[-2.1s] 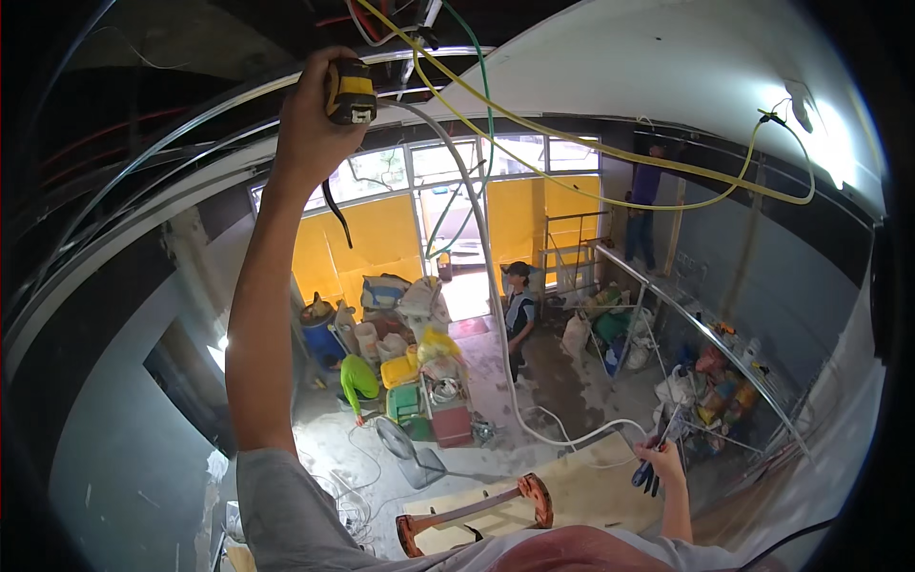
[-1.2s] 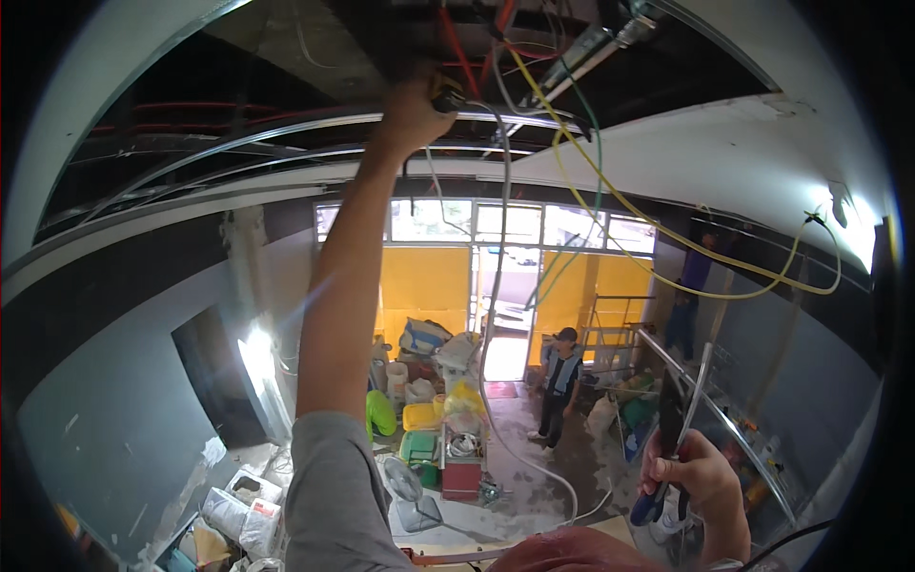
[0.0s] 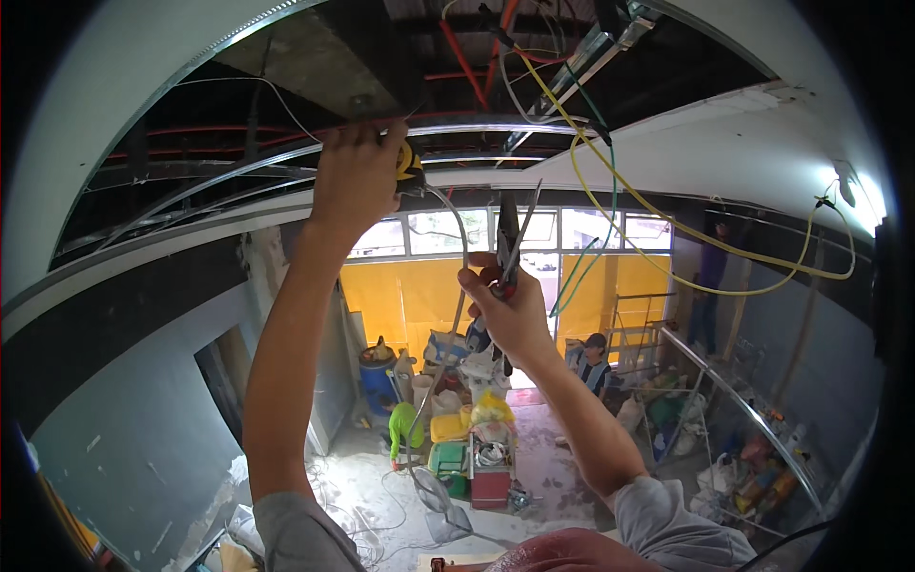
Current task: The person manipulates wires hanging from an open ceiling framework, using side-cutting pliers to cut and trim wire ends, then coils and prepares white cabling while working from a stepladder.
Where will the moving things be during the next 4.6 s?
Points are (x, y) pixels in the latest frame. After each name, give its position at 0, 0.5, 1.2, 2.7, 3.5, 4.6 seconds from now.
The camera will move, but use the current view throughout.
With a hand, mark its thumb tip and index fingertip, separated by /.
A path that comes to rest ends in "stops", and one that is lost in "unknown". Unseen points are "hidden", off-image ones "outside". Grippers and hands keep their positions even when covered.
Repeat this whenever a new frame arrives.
yellow and black tape measure: (409, 166) (410, 192) (449, 144) (451, 138) (456, 130) (445, 127)
metal snips with dark handles: (505, 265) (502, 287) (560, 409) (709, 499) (802, 87) hidden
length of white sheathed cable: (457, 317) (455, 366) (465, 325) (473, 290) (466, 329) (463, 313)
left hand: (387, 184)/(401, 128) (386, 200)/(407, 148) (440, 161)/(456, 119) (448, 137)/(442, 102) (458, 131)/(455, 101) (447, 136)/(446, 100)
right hand: (463, 278)/(472, 265) (463, 301)/(459, 298) (536, 444)/(538, 434) (677, 532)/(696, 487) (721, 121)/(705, 81) (645, 74)/(652, 61)

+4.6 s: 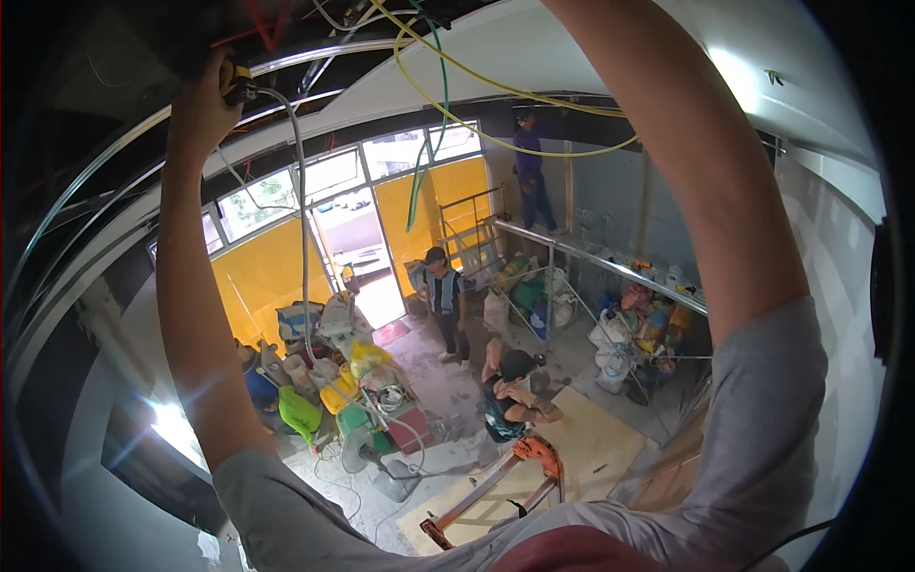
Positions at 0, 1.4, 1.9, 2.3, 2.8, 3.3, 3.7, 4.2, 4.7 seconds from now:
yellow and black tape measure: (236, 82) hidden hidden (238, 81) (245, 83) (310, 178) (328, 186) (423, 56) (368, 102)
length of white sheathed cable: (306, 279) hidden (308, 317) (309, 283) (313, 262) (382, 300) (403, 300) (418, 301) (439, 307)

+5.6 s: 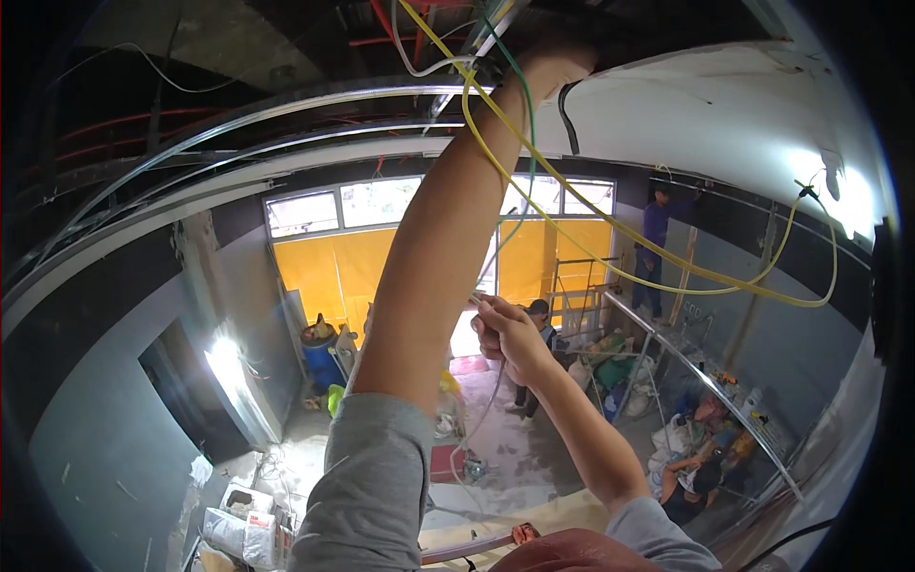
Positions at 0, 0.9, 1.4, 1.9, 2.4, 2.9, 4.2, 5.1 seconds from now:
length of white sheathed cable: (495, 393) (492, 408) (491, 403) (472, 400) (497, 433) (501, 421) (481, 375) (524, 427)
left hand: (617, 37)/(603, 32) (602, 36)/(590, 31) (588, 40)/(587, 35) (532, 112)/(528, 94) (415, 114)/(414, 111) (432, 60)/(427, 48) (420, 97)/(420, 97) (410, 148)/(397, 153)
right hand: (486, 302)/(470, 302) (476, 326)/(460, 320) (476, 319)/(464, 315) (460, 323)/(455, 328) (508, 362)/(497, 348) (495, 372)/(489, 374) (472, 296)/(467, 298) (510, 365)/(505, 365)

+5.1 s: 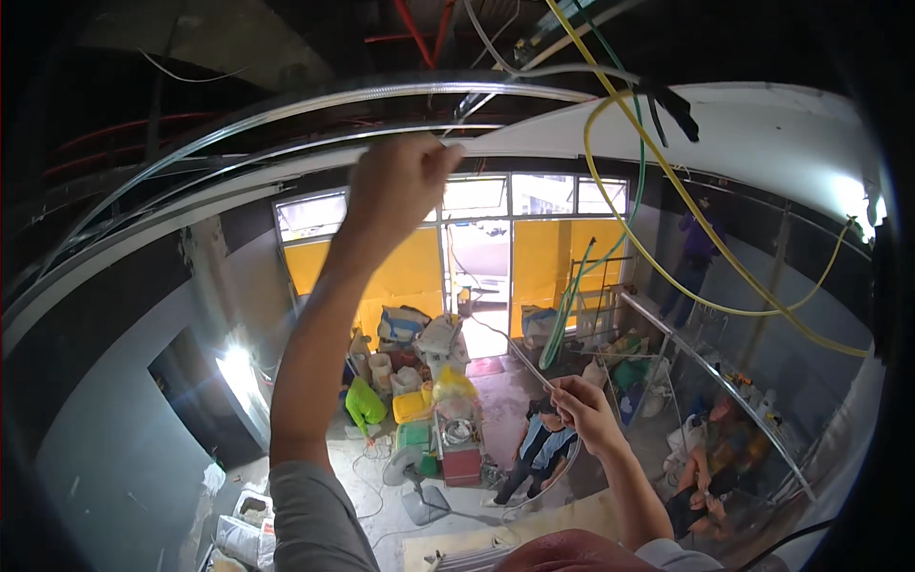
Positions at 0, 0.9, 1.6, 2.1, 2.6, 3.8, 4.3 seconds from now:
length of white sheathed cable: (572, 455) (533, 404) (519, 452) (523, 461) (533, 446) (550, 424) (501, 382)
yellow and white wire pair in red conduit: hidden hidden hidden hidden (357, 42) (284, 94) (358, 115)
left hand: (459, 156)/(441, 161) (459, 2)/outside outside outside outside (279, 51)/(271, 45) (324, 61)/(323, 67)
right hand: (556, 391)/(551, 391) (565, 446)/(564, 451) (543, 499)/(538, 495) (541, 504)/(539, 496) (548, 482)/(547, 485) (564, 463)/(563, 467) (521, 396)/(526, 390)

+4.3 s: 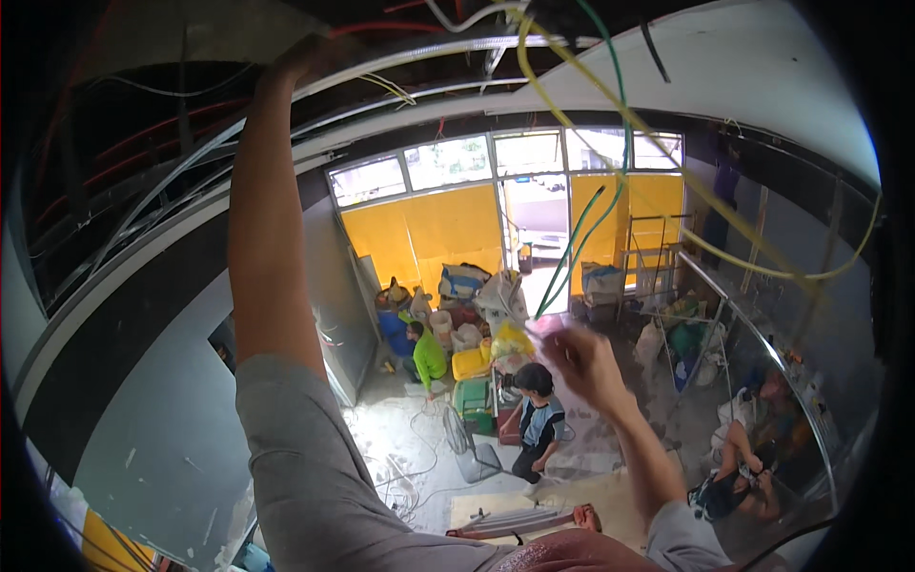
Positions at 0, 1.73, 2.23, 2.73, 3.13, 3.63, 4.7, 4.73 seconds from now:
length of white sheathed cable: (530, 332) (487, 329) (493, 345) (498, 361) (502, 373) (501, 178) (455, 294) (456, 293)
yellow and white wire pair in red conduit: (383, 83) hidden hidden hidden (413, 205) (398, 160) (459, 156) (460, 155)
left hand: (339, 40)/(340, 44) (356, 147)/(356, 154) unknown
right hand: (550, 348)/(556, 341) (438, 174)/(434, 173) unknown

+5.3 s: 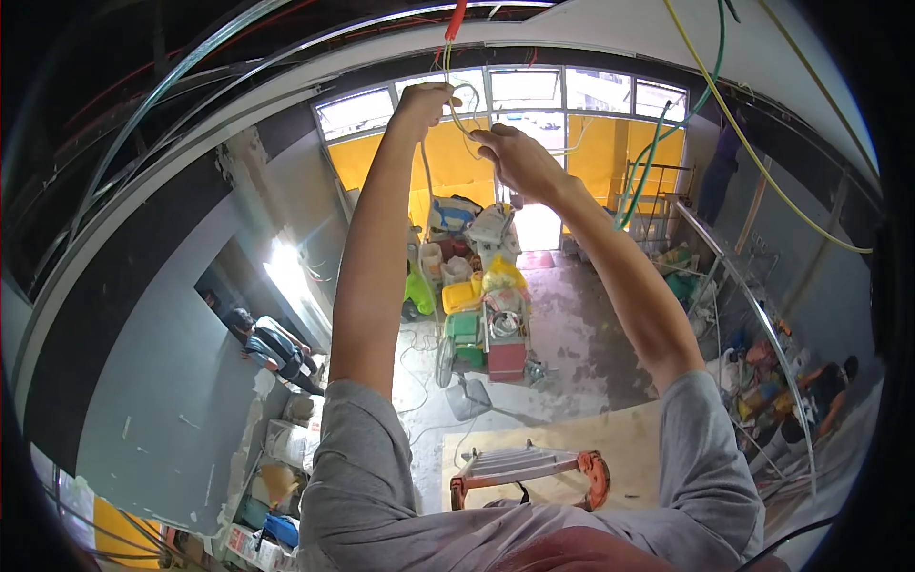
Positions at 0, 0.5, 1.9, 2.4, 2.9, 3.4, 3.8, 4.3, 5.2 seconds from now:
length of white sheathed cable: (430, 193) (433, 189) (429, 191) (429, 186) (447, 193) (448, 200) (462, 207) (503, 166) (447, 203)
yellow and white wire pair in red conduit: (448, 69) (445, 70) (449, 79) (457, 83) (463, 90) (465, 89) (467, 89) (454, 86) (451, 95)
left hand: (453, 86)/(455, 93) (448, 94)/(452, 91) (453, 97)/(451, 107) (461, 97)/(461, 96) (473, 103)/(474, 105) (473, 102)/(476, 104) (476, 102)/(478, 105) (463, 95)/(467, 98) (459, 99)/(453, 100)
right hand: (485, 150)/(476, 136) (491, 59)/(480, 54) (486, 67)/(482, 63) (459, 100)/(456, 96) (465, 114)/(462, 110) (491, 98)/(490, 102) (457, 150)/(468, 141) (493, 139)/(477, 131) (488, 157)/(485, 153)

